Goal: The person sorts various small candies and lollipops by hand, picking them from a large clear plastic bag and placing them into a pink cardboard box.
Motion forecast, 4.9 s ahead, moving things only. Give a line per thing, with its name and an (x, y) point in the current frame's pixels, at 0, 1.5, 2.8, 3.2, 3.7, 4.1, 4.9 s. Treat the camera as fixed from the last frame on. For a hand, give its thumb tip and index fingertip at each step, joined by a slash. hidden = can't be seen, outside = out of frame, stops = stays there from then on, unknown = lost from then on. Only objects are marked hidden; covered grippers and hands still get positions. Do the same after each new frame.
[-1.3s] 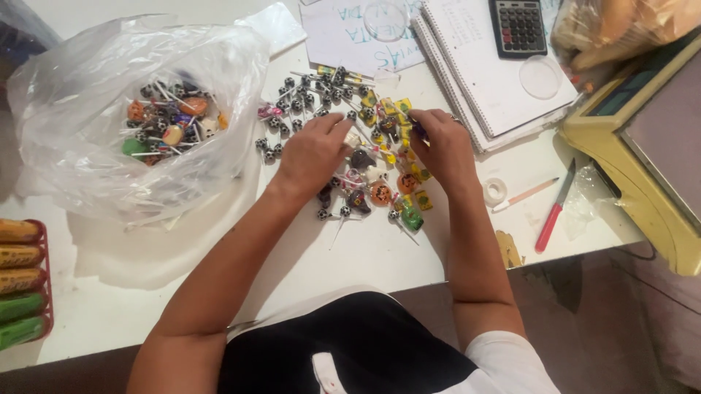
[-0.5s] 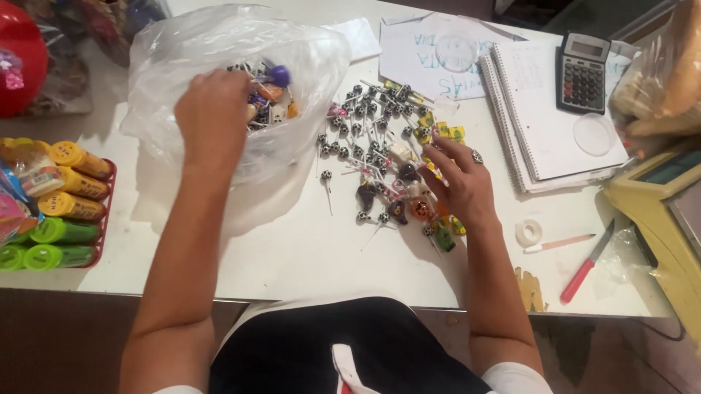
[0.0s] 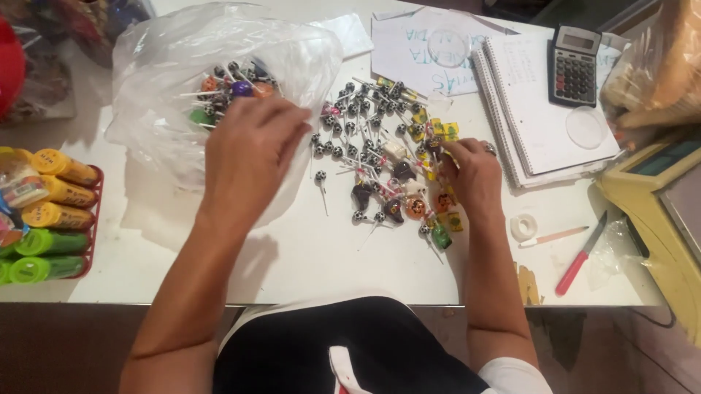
left hand: (304, 130)/(308, 120) (301, 122)/(305, 120) (325, 80)/(335, 84) (220, 80)/(214, 78) (351, 185)/(345, 175) (327, 196)/(315, 186) (248, 97)/(248, 86)
right hand: (442, 155)/(441, 146) (404, 173)/(402, 161) (451, 150)/(453, 140) (456, 164)/(470, 147) (459, 171)/(467, 154) (464, 167)/(470, 145) (465, 160)/(468, 142)

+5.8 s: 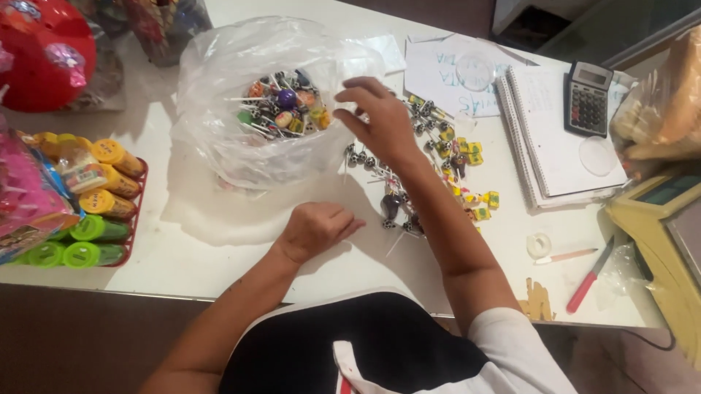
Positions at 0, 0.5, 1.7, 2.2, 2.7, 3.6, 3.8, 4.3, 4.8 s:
left hand: (362, 221)/(340, 225) (340, 181)/(334, 188) (300, 128)/(294, 123) (386, 212)/(394, 206) outside (342, 383)/(331, 392) outside (363, 387)/outside (388, 387)/outside
right hand: (340, 110)/(338, 99) (512, 85)/(515, 90) (490, 88)/(495, 84) (420, 152)/(418, 147) (389, 152)/(399, 160) (341, 114)/(347, 116) (345, 103)/(339, 92) (420, 125)/(415, 122) (409, 136)/(405, 135)

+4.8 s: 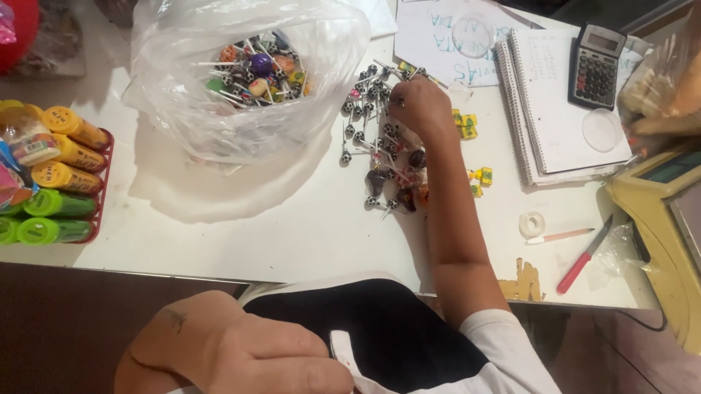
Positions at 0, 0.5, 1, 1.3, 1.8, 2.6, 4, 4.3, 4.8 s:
brown wrapped lollipop: (447, 138) (447, 138) (447, 138) hidden hidden (456, 132) (450, 116) (415, 144) (389, 166)
left hand: (326, 380)/outside (320, 373)/(298, 393) (278, 364)/outside (312, 361)/(286, 379) (326, 345)/(311, 371) (362, 157)/(361, 147) (264, 88)/(275, 65) (350, 138)/(358, 121) (366, 168)/(369, 161)
right hand: (397, 107)/(392, 106) (406, 73)/(407, 77) (311, 69)/(297, 48) (382, 63)/(377, 41) (446, 107)/(438, 97) (446, 141)/(460, 136) (451, 126)/(453, 116) (414, 151)/(414, 137) (394, 171)/(388, 159)

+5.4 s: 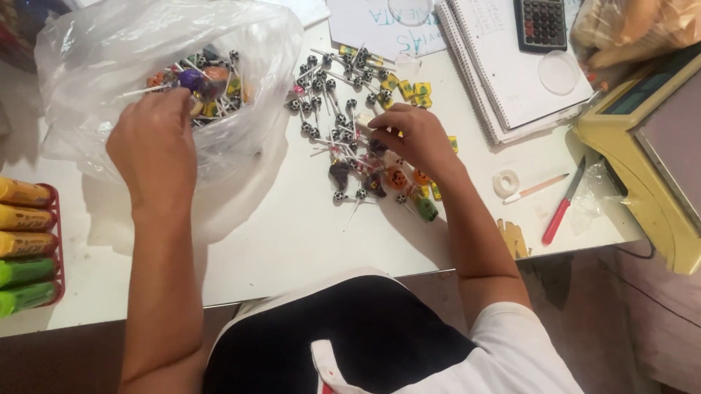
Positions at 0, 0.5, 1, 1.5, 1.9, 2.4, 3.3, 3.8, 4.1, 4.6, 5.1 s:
white skull lollipop: (366, 118) hidden hidden hidden hidden hidden (363, 119) (363, 118) (363, 113) (363, 103) (222, 125)
left hand: (184, 106)/(186, 115) (236, 126)/(233, 116) (294, 155)/(292, 136) (292, 150)/(296, 140) (204, 113)/(197, 101) (311, 153)/(311, 141) (214, 111)/(217, 94) (194, 110)/(192, 95) (223, 122)/(227, 103) (231, 143)/(203, 124) (232, 164)/(230, 168)
right hand: (373, 131)/(370, 130) (368, 139)/(357, 137) (362, 134)/(358, 129) (356, 134)/(352, 127) (361, 130)/(359, 126) (355, 128)/(352, 124) (367, 120)/(368, 109) (371, 123)/(369, 109) (369, 131)/(361, 105) (367, 103)/(356, 79) (228, 124)/(205, 110)

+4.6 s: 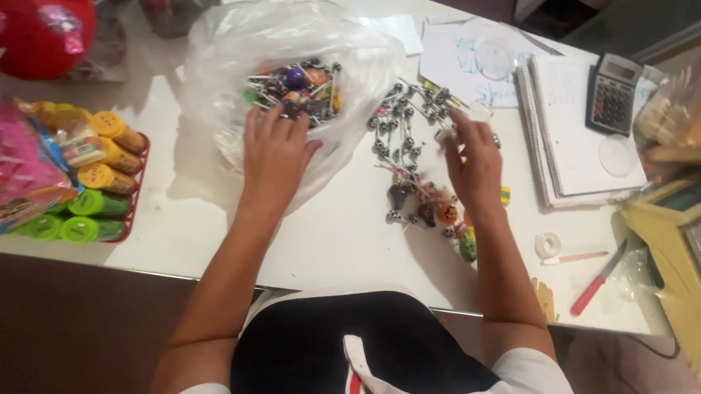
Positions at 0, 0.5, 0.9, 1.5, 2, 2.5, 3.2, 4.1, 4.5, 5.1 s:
large clear plastic bag of candy: (289, 92) (295, 83) (296, 85) (294, 91) (291, 98) (300, 105) (291, 112) stops
white skull lollipop: (444, 136) (318, 123) (311, 59) (309, 124) hidden hidden hidden hidden hidden hidden
dark witch hat lollipop: (427, 213) (427, 213) (427, 213) (427, 213) (427, 213) (427, 213) (427, 213) (427, 213) (419, 209) (404, 202)
left hand: (321, 141)/(305, 118) (321, 159)/(317, 162) (323, 160)/(307, 169) (318, 159)/(299, 150) (296, 157)/(272, 166) (301, 166)/(273, 172) (374, 171)/(369, 175) (384, 171)/(380, 174) (356, 148)/(352, 146) (276, 103)/(269, 102)
right hand: (450, 137)/(449, 114) (329, 123)/(318, 107) (322, 63)/(316, 51) (316, 127)/(309, 116) (265, 137)/(248, 109) (276, 135)/(256, 103) (406, 184)/(402, 172) (424, 185)/(428, 171) (423, 186)/(426, 181) (435, 177)/(435, 156)

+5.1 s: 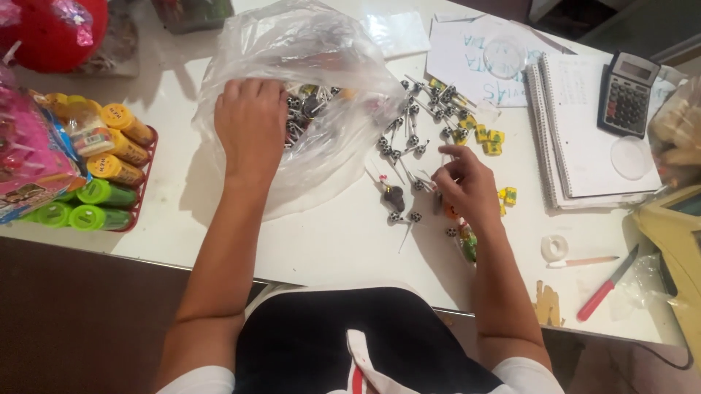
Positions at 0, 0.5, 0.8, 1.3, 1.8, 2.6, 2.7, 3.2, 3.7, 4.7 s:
dark witch hat lollipop: (393, 196) (393, 196) (393, 196) (398, 187) (383, 164) hidden hidden hidden hidden hidden
dark witch hat lollipop: (409, 198) (394, 190) (327, 125) hidden hidden hidden hidden hidden hidden hidden
soccer ball lollipop: (394, 218) (394, 218) (394, 218) (394, 218) (394, 218) (393, 214) (394, 213) (389, 207) (388, 200) hidden
soccer ball lollipop: (414, 217) (414, 217) (414, 217) hidden hidden (409, 212) (409, 211) (404, 205) (400, 200) hidden
left hand: (283, 97)/(276, 95) (393, 196)/(393, 179) (322, 135)/(322, 123) (375, 180)/(379, 171) (368, 161)/(360, 165) (390, 171)/(400, 166) (393, 164)/(404, 152) (363, 172)/(362, 176) (323, 130)/(323, 130) (269, 126)/(263, 118)
right hand: (440, 174)/(440, 152) (426, 182)/(422, 173) (409, 187)/(411, 163) (399, 193)/(396, 176) (407, 192)/(410, 173) (408, 222)/(405, 209) (408, 223)/(402, 208) (399, 213)/(402, 204) (394, 208)/(395, 199) (305, 103)/(296, 86)

